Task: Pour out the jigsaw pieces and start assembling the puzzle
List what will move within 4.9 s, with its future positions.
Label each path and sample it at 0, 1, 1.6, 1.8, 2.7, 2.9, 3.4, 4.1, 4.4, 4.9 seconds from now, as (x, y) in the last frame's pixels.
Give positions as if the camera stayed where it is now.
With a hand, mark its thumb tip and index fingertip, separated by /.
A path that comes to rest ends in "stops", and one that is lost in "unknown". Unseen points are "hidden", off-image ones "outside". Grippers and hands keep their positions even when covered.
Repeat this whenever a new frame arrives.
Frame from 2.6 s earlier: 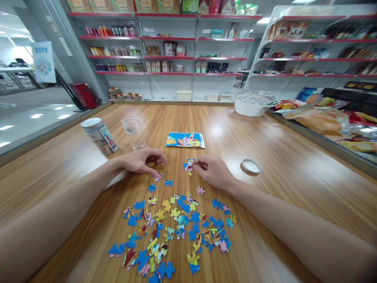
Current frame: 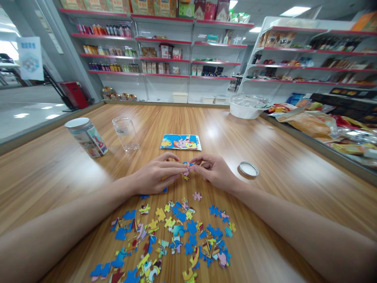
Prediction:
small pink jigsaw piece: (191, 168) (192, 168) (193, 170) (192, 169) (194, 168) (189, 166) (183, 168) (181, 173) (181, 173) (178, 173)
left hand: (177, 177)/(193, 171) (178, 179)/(194, 176) (177, 176)/(190, 174) (178, 177)/(189, 175) (179, 171)/(185, 168) (187, 180)/(185, 172) (180, 167)/(179, 172) (179, 168)/(178, 175) (179, 169)/(177, 176) (177, 167)/(175, 177)
right hand: (192, 167)/(189, 164) (192, 167)/(191, 166) (196, 166)/(191, 167) (194, 167)/(190, 166) (197, 163)/(188, 163) (192, 161)/(186, 163) (187, 168)/(184, 166) (185, 175)/(183, 173) (185, 177)/(182, 175) (186, 172)/(185, 172)

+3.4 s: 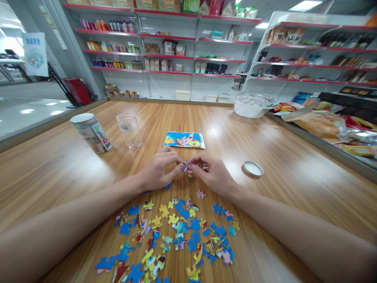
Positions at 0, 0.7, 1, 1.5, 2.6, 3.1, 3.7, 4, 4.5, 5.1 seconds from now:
small pink jigsaw piece: (186, 166) (184, 170) (184, 171) (181, 171) (176, 177) (175, 175) hidden hidden hidden hidden
plain blue jigsaw piece: hidden hidden hidden hidden hidden hidden (184, 213) (184, 213) (184, 212) (179, 203)
left hand: (183, 165)/(183, 170) (183, 166)/(181, 172) (183, 167)/(181, 174) (181, 165)/(178, 175) (163, 190)/(171, 186) (181, 182)/(178, 182) (184, 205)/(195, 195) (181, 213)/(188, 199) (183, 207)/(189, 199) (183, 203)/(185, 199)
right hand: (190, 166)/(187, 164) (188, 173)/(186, 171) (188, 174)/(185, 173) (189, 170)/(188, 170) (203, 150)/(204, 173) (202, 151)/(203, 174) (198, 160)/(202, 184) (190, 198)/(196, 206) (191, 212)/(188, 218) (186, 197)/(183, 202)

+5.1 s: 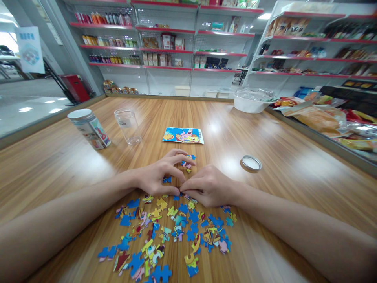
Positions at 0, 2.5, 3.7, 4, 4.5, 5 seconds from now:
left hand: (182, 196)/(184, 192) (181, 194)/(180, 192) (153, 192)/(150, 190) (134, 213)/(129, 195) (163, 233)/(143, 207) (170, 232)/(150, 207)
right hand: (185, 190)/(182, 195) (192, 243)/(190, 238) (184, 195)/(180, 198) (184, 193)/(180, 196) (190, 211)/(180, 216) (197, 216)/(188, 224)

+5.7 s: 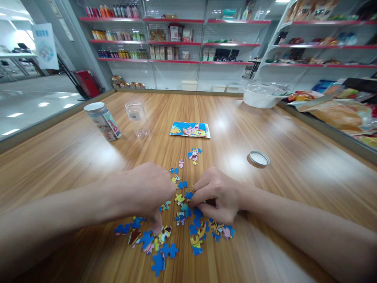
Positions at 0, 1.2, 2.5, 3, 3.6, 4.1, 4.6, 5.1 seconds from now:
small pink jigsaw piece: (181, 164) (181, 164) (181, 164) (181, 164) (181, 164) (178, 166) (173, 166) (173, 166)
yellow patterned jigsaw piece: (165, 233) (165, 236) hidden (170, 211) stops
left hand: (157, 227)/(152, 206) (166, 236)/(159, 212) (166, 213)/(164, 211) (167, 196)/(161, 187) (178, 166)/(183, 163) (175, 168)/(172, 166) (175, 161)/(163, 160) (181, 156)/(171, 158)
right hand: (204, 204)/(194, 213) (202, 193)/(195, 199) (203, 193)/(194, 199) (200, 179)/(194, 183) (200, 165)/(195, 166) (212, 149)/(208, 152) (209, 167)/(207, 166) (204, 184)/(204, 178)

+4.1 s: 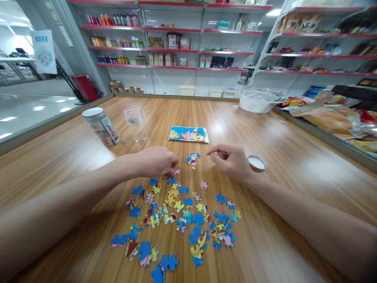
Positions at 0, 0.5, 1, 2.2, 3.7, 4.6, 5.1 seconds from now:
pink and red jigsaw piece: (227, 241) (227, 241) (227, 241) (227, 241) hidden (208, 173) (217, 192)
left hand: (174, 174)/(170, 172) (174, 166)/(161, 165) (180, 161)/(170, 163) (179, 161)/(169, 164) (179, 163)/(170, 165) (138, 193)/(149, 184) (150, 203)/(153, 198)
right hand: (211, 154)/(206, 157) (208, 172)/(206, 172) (203, 190)/(203, 183) (228, 205)/(225, 193) (232, 255)/(224, 239) (208, 173)/(215, 176) (217, 191)/(222, 190)

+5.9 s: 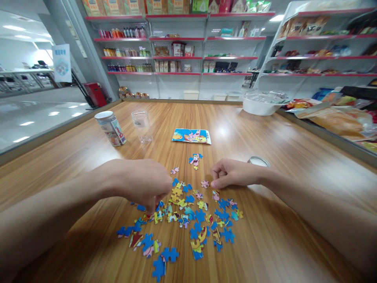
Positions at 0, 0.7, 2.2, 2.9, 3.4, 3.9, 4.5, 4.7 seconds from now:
blue and pink jigsaw piece: (184, 222) (187, 214) (183, 222) (183, 222) (185, 227) (198, 170) (197, 157) (197, 156)
left hand: (150, 212)/(152, 208) (182, 226)/(184, 207) (155, 205)/(156, 201) (178, 218)/(184, 217) (180, 235)/(182, 224) (199, 175)/(193, 174) (187, 164)/(198, 165) (185, 163)/(200, 161)
right hand: (211, 189)/(224, 185) (209, 188)/(221, 188) (209, 189)/(222, 187) (209, 189)/(222, 187) (208, 189)/(218, 189) (197, 171)/(201, 177) (204, 153)/(207, 159) (204, 154)/(207, 160)

